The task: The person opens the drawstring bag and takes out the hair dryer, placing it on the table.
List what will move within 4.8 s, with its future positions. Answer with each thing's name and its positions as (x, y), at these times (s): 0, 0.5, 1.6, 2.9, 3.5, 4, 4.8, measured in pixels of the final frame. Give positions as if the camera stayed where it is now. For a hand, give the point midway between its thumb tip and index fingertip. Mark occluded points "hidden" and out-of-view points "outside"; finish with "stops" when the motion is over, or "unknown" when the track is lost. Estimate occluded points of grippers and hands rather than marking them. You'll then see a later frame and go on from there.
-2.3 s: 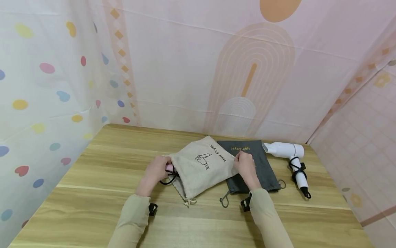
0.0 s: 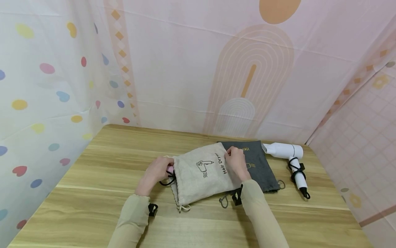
left hand: (159, 171) (156, 171) (159, 169) (156, 171) (151, 170) (150, 169) (147, 170)
right hand: (216, 154) (221, 153) (213, 170) (209, 179) stops

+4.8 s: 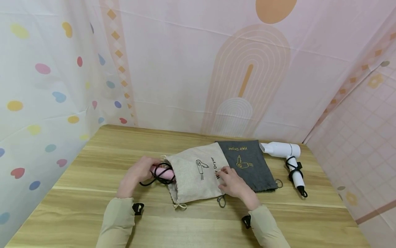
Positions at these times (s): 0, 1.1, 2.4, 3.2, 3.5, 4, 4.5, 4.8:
left hand: (145, 171) (142, 172) (141, 175) (140, 175) stops
right hand: (208, 179) (208, 179) (200, 174) stops

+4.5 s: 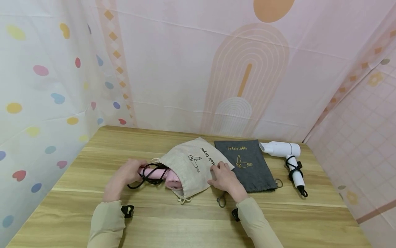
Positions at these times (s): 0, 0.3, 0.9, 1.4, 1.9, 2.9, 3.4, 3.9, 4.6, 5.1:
pink hair dryer with black cord: (169, 176) (170, 176) (170, 177) (168, 177) (166, 178) (162, 180) (158, 182) (154, 183) (146, 186) (139, 184)
left hand: (136, 176) (136, 174) (140, 169) (139, 169) (134, 173) (125, 174) (124, 176) (119, 182) (110, 184) (101, 184)

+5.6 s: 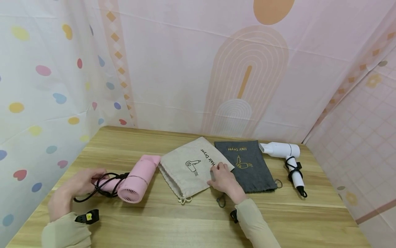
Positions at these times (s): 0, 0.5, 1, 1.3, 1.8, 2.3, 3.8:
pink hair dryer with black cord: (134, 181) (140, 173) (142, 163) (142, 156) (142, 152) (141, 147) (142, 145)
left hand: (97, 185) (104, 182) (106, 177) (109, 174) (114, 172) (117, 169) (128, 166)
right hand: (199, 175) (189, 181) (190, 179) (190, 175) (190, 176) (193, 174) (193, 173)

